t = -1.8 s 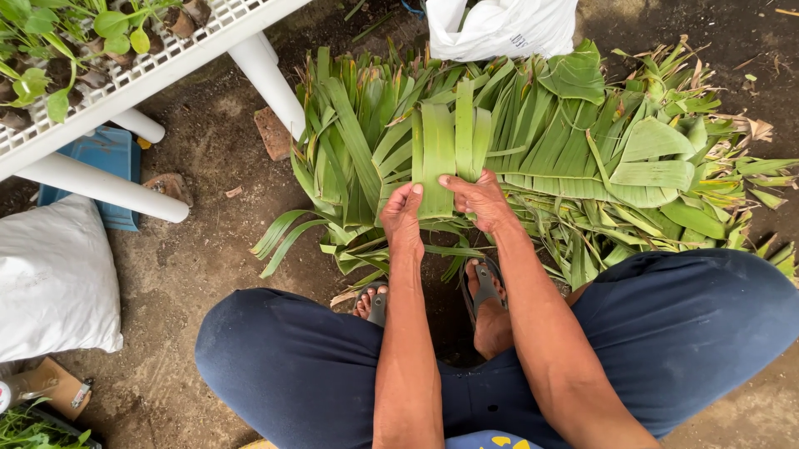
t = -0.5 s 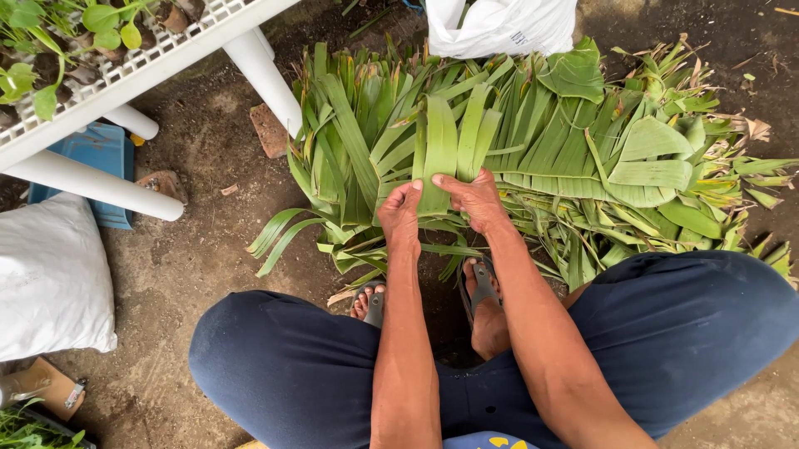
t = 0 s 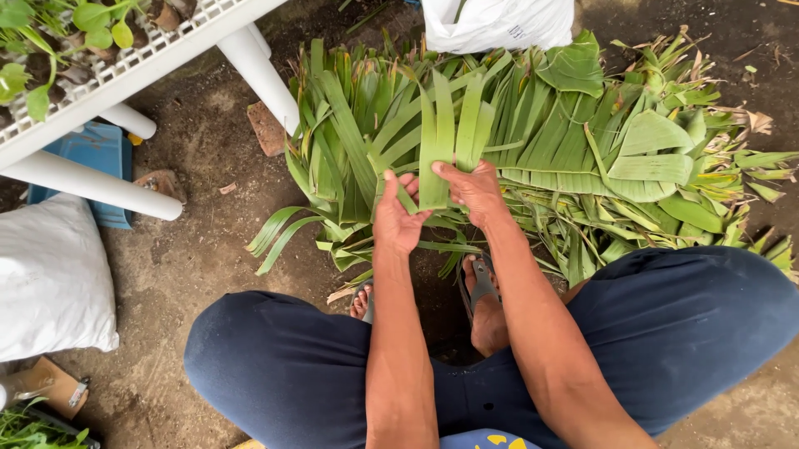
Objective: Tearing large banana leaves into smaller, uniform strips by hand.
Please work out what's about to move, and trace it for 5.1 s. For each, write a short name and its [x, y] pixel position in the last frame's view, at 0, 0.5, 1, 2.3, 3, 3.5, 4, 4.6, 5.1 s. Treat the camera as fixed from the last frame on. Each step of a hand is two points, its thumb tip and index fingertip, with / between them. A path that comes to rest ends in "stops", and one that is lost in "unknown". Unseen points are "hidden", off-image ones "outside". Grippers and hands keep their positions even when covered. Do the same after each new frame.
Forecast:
bunch of banana leaf strips: [451, 140] [456, 131] [503, 102] [465, 141] [461, 138] [462, 130] [468, 137] [508, 128] [456, 139]
narrow banana leaf scrap: hidden hidden hidden hidden [395, 151] [399, 155] [399, 153] [393, 155] [392, 202]
left hand: [396, 175]/[405, 176] [424, 166]/[419, 162] [389, 149]/[374, 165] [405, 174]/[417, 173] [417, 173]/[418, 191] [426, 176]/[424, 191] [427, 178]/[427, 185] [419, 186]/[439, 185] [439, 188]/[452, 206]
right hand: [433, 173]/[445, 166] [440, 167]/[452, 160] [478, 136]/[481, 144] [434, 163]/[445, 165] [444, 148]/[440, 162] [441, 149]/[438, 158] [443, 146]/[442, 163] [475, 131]/[479, 139] [440, 157]/[443, 168]

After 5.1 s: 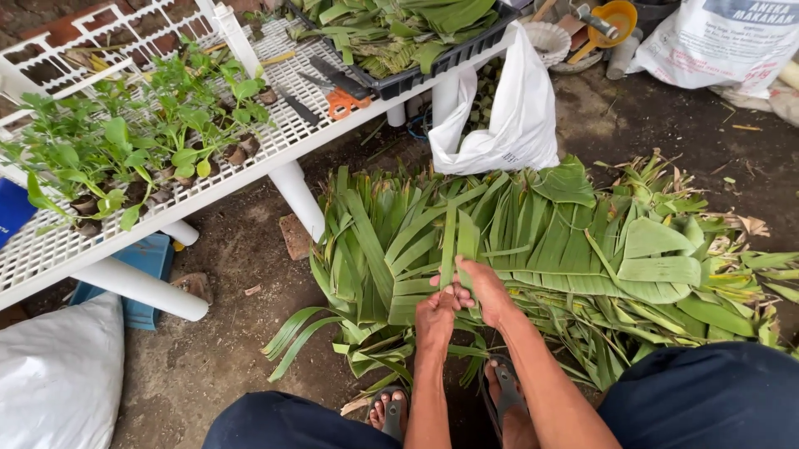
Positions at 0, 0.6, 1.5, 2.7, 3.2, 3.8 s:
bunch of banana leaf strips: [464, 247] [571, 221] [526, 258] [574, 275] [596, 275] [679, 300]
long wide banana leaf strip: [371, 243] [371, 243] [371, 243] [365, 271] [408, 223] [368, 203]
narrow banana leaf scrap: [407, 304] [405, 381] [190, 396] stops
left hand: [452, 292]/[465, 308] [341, 258]/[359, 268] [380, 317]/[371, 309] [422, 331]/[394, 322] [359, 238]/[365, 235] [300, 234]/[302, 231]
right hand: [451, 262]/[454, 273] [544, 220]/[544, 221] [504, 266]/[498, 279] [547, 286]/[540, 294] [576, 277]/[567, 282] [651, 291]/[634, 294]

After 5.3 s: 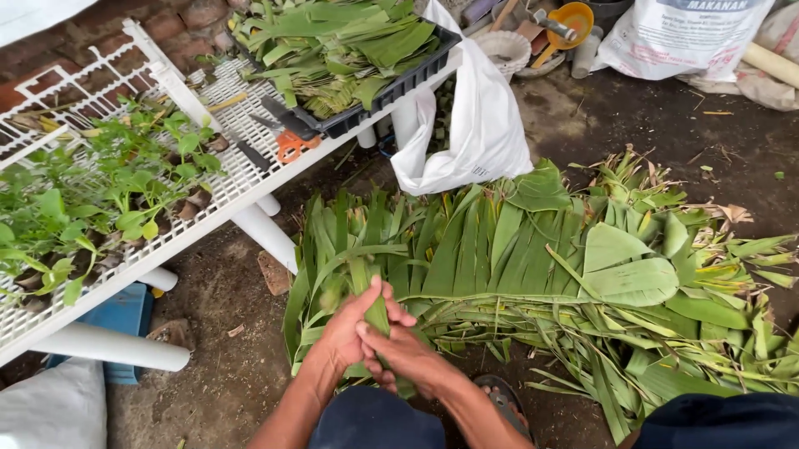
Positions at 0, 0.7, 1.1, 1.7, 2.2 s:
bunch of banana leaf strips: [370, 299] [389, 289] [398, 299] [380, 302] [386, 305]
left hand: [376, 279]/[393, 302] [344, 224]/[373, 244] [367, 259]/[396, 279] [367, 261]/[376, 302] [374, 262]/[385, 306]
right hand: [361, 329]/[370, 357] [497, 333]/[465, 294] [497, 335]/[480, 273] [394, 384]/[396, 347] [392, 389]/[399, 371]

